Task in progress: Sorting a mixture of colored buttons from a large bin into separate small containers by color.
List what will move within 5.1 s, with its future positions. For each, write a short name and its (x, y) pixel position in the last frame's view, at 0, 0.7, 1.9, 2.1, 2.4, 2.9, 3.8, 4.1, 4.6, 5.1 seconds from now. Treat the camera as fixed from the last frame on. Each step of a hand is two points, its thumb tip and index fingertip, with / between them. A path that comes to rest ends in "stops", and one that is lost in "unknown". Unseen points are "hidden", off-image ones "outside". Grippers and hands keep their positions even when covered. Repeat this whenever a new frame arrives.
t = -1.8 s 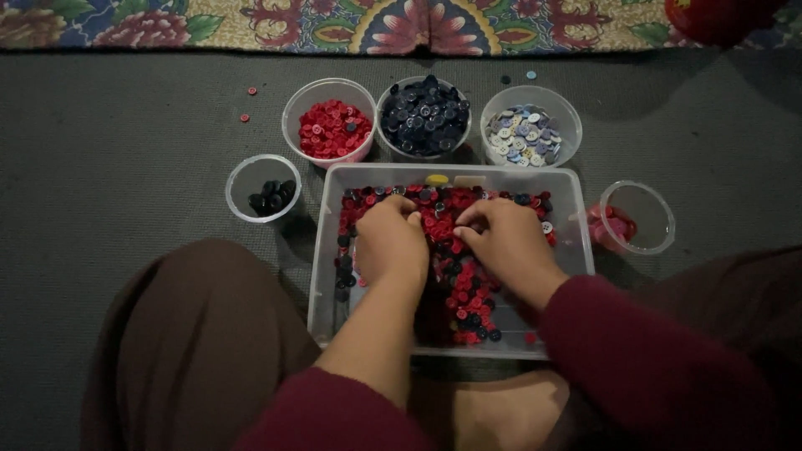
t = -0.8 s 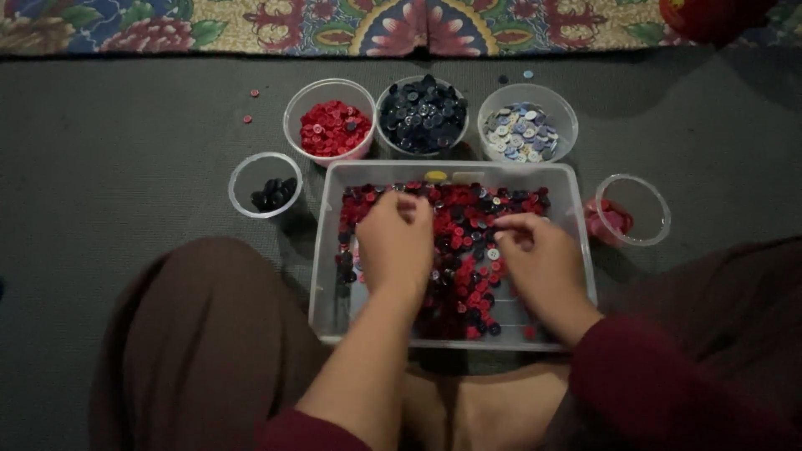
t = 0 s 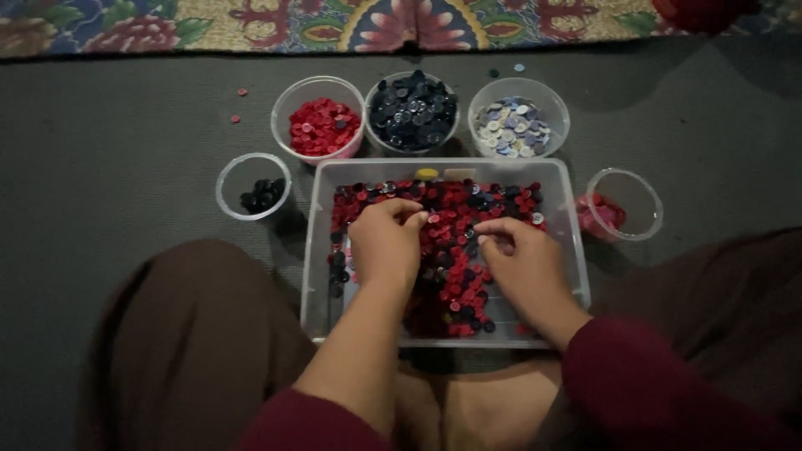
small bunch of red buttons: hidden hidden (443, 236) (448, 239) (448, 236) (449, 238) (462, 233) (436, 238) hidden hidden
left hand: (421, 219)/(419, 213) (390, 240)/(385, 230) (356, 151)/(321, 133) (403, 205)/(391, 191) (452, 253)/(444, 228) (446, 251)/(444, 239) (374, 164)/(368, 157) (459, 245)/(448, 223) (388, 194)/(389, 197) (349, 138)/(341, 138)
right hand: (483, 245)/(473, 233) (427, 250)/(423, 228) (449, 237)/(442, 229) (458, 234)/(448, 226) (458, 241)/(445, 217) (457, 246)/(455, 224) (479, 236)/(463, 205) (473, 246)/(457, 201) (474, 250)/(452, 223) (472, 235)/(450, 218)

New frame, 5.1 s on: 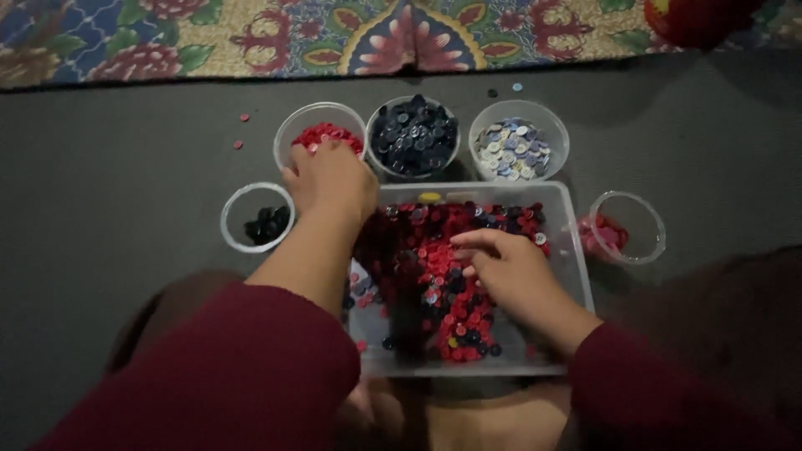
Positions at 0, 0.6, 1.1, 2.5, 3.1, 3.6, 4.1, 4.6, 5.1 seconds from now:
left hand: (352, 164)/(343, 162) (366, 155)/(354, 147) (408, 282)/(404, 248) (437, 274)/(411, 257) (427, 257)/(416, 237) (431, 274)/(412, 264) (401, 271)/(388, 250) (451, 338)/(400, 306) (412, 244)/(403, 213)
right hand: (478, 261)/(455, 242) (488, 255)/(461, 239) (483, 266)/(464, 226) (521, 283)/(484, 250) (518, 287)/(486, 257) (488, 291)/(466, 268) (481, 282)/(455, 241) (471, 352)/(489, 349) (483, 247)/(473, 214)

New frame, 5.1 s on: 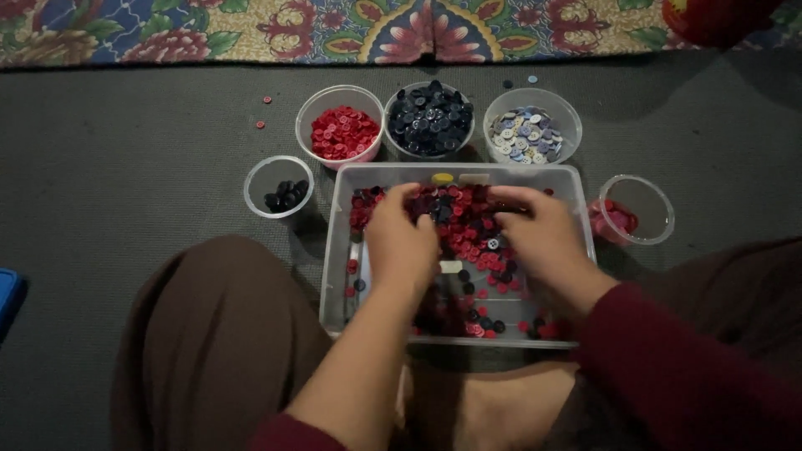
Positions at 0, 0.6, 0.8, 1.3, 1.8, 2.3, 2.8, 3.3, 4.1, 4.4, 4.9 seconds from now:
few red buttons: hidden hidden hidden hidden hidden hidden (466, 248) (486, 247) (470, 249) hidden hidden
left hand: (425, 219)/(418, 189) (475, 262)/(449, 241) (478, 265)/(453, 232) (458, 242)/(460, 240) (426, 250)/(428, 248) (426, 260)/(427, 261) (421, 262)/(424, 261) (393, 193)/(395, 199) (457, 250)/(464, 242) (466, 270)/(470, 257) (375, 168)/(379, 169)
right hand: (494, 224)/(486, 192) (503, 265)/(494, 255) (515, 268)/(505, 257) (511, 267)/(501, 253) (456, 269)/(459, 230) (452, 264)/(463, 238) (461, 259)/(460, 247) (489, 236)/(478, 220) (478, 255)/(467, 223) (482, 264)/(481, 221) (502, 263)/(477, 242)

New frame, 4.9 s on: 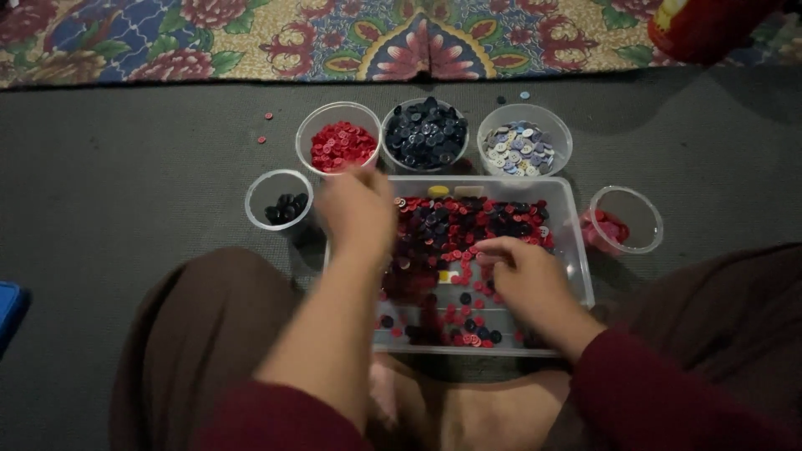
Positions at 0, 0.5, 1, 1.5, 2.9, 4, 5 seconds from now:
left hand: (373, 180)/(376, 181) (456, 268)/(456, 257) (444, 262)/(448, 252) (443, 261)/(439, 254) (360, 176)/(368, 167) (422, 258)/(416, 244) (405, 218)/(407, 211)
right hand: (497, 272)/(472, 251) (485, 284)/(481, 265) (476, 264)/(472, 244) (490, 266)/(488, 259) (485, 284)/(483, 270) (487, 280)/(480, 270) (483, 269)/(475, 258)

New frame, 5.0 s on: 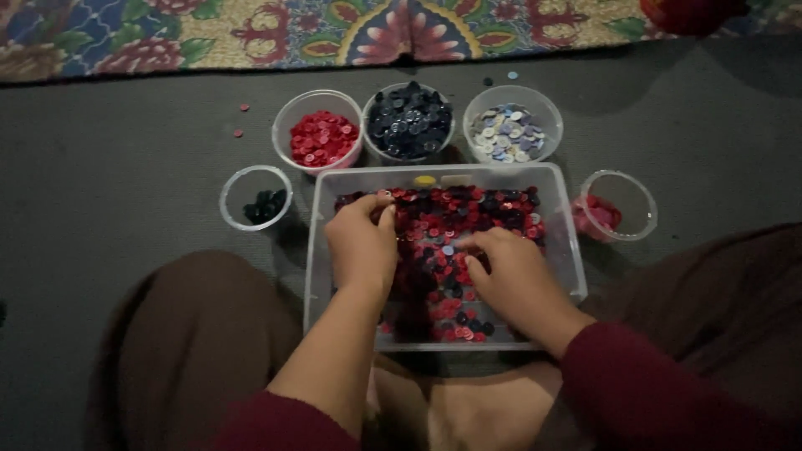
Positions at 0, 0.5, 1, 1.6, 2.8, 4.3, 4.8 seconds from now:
left hand: (386, 212)/(389, 204) (361, 225)/(363, 225) (396, 228)/(391, 223) (416, 237)/(412, 233) (352, 186)/(354, 194) (334, 159)/(326, 151) (397, 276)/(395, 220)
right hand: (468, 262)/(460, 251) (436, 249)/(414, 239) (490, 254)/(458, 247) (467, 266)/(458, 239) (483, 258)/(476, 225) (471, 268)/(462, 244) (426, 297)/(408, 248)

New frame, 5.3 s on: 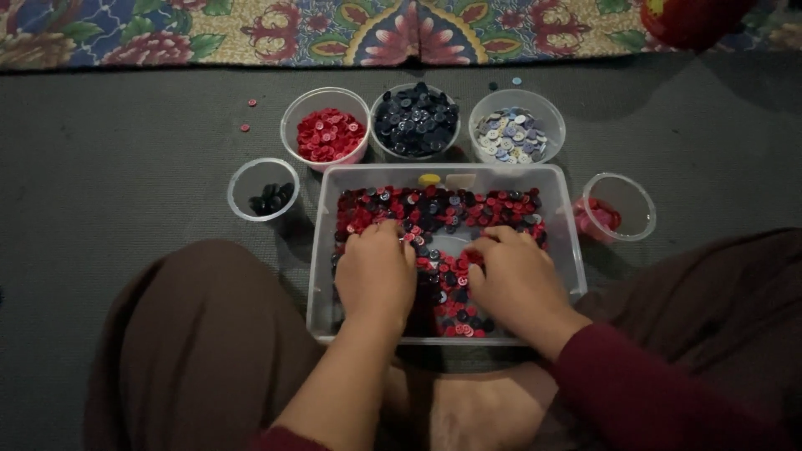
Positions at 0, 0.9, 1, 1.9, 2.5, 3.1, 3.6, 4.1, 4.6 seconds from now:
left hand: (404, 251)/(398, 242) (403, 241)/(391, 241) (413, 252)/(399, 252) (470, 253)/(451, 238) (456, 229)/(457, 231) (355, 136)/(340, 132) (401, 249)/(392, 245) (441, 303)/(405, 245) (412, 294)/(413, 274)
right hand: (474, 270)/(471, 254) (483, 260)/(486, 238) (477, 263)/(484, 239) (502, 240)/(500, 227) (500, 239)/(502, 229) (465, 263)/(468, 254) (383, 176)/(388, 170) (444, 302)/(449, 246) (483, 308)/(478, 302)

